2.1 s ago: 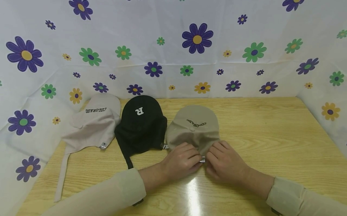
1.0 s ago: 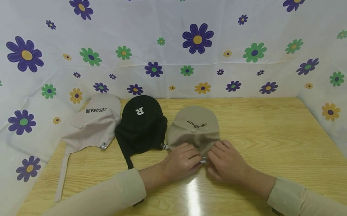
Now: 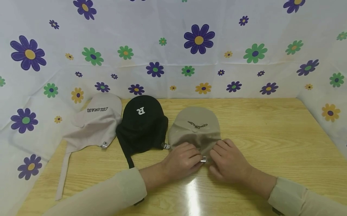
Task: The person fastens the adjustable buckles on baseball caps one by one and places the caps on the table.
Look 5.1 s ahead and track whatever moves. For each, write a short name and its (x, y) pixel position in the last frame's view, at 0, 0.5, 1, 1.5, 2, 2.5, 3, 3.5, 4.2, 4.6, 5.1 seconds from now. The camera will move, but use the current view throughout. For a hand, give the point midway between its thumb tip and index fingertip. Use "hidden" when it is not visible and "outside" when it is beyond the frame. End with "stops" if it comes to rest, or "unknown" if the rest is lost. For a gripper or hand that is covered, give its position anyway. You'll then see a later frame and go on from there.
left hand: (196, 156) (195, 156) (195, 155) (195, 156) (194, 155) (194, 155) (195, 154) (194, 155) (191, 152) stops
right hand: (206, 158) (204, 156) (200, 155) (201, 157) (201, 156) (202, 156) (202, 155) (202, 156) (201, 154) (202, 153) (203, 149)

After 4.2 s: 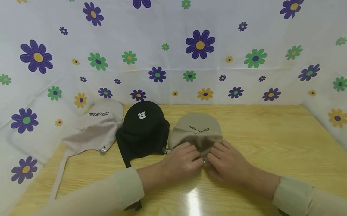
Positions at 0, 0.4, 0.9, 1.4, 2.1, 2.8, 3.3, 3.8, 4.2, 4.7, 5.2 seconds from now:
left hand: (193, 157) (193, 156) (195, 155) (195, 157) (195, 154) (195, 150) (195, 149) (195, 149) (192, 149) stops
right hand: (203, 159) (204, 159) (206, 154) (205, 155) (201, 154) (201, 154) (201, 153) (203, 153) (205, 153) (206, 151) (198, 151)

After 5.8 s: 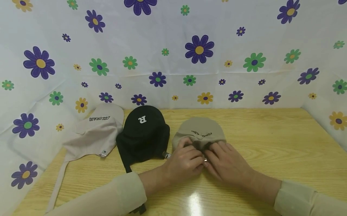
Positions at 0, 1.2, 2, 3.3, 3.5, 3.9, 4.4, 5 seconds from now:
left hand: (195, 156) (198, 157) (199, 156) (195, 152) (191, 141) (190, 140) (194, 147) (192, 149)

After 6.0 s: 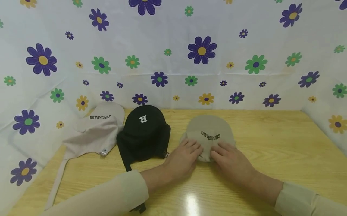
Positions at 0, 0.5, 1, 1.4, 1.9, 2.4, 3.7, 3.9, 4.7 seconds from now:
khaki baseball cap with COLORADO lettering: (209, 138) (210, 138) (216, 136) (226, 135) (239, 134) (254, 136) (295, 134) (300, 134) (302, 131)
left hand: (193, 150) (193, 152) (197, 150) (197, 149) (189, 153) (177, 153) (144, 138) (138, 134) (136, 136)
right hand: (205, 155) (199, 153) (204, 152) (214, 150) (226, 148) (239, 149) (277, 140) (284, 139) (302, 146)

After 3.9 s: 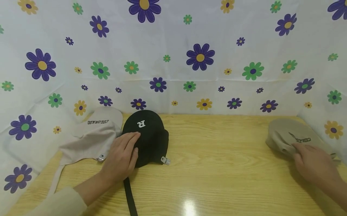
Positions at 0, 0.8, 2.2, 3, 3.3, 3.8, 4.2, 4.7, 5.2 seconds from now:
black baseball cap with white R: (143, 138) (144, 138) (149, 139) (156, 139) (159, 139) (164, 140) (168, 141) (178, 142) (190, 143)
left hand: (136, 139) (134, 141) (139, 145) (146, 146) (149, 146) (154, 147) (159, 148) (168, 148) (179, 149)
right hand: (281, 145) (299, 151) (264, 148) (248, 148) (241, 147) (233, 148) (229, 149) (221, 153) (212, 158)

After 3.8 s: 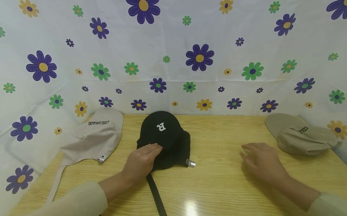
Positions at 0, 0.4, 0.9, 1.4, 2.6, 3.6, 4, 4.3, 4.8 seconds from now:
black baseball cap with white R: (164, 140) (169, 141) (178, 142) (190, 144) (195, 141) stops
left hand: (154, 148) (159, 148) (168, 149) (179, 150) (187, 149) (182, 155) (190, 180) (190, 191) (189, 194)
right hand: (233, 149) (229, 149) (221, 153) (212, 158) (210, 160) (212, 161) (214, 161) (213, 160) (212, 159)

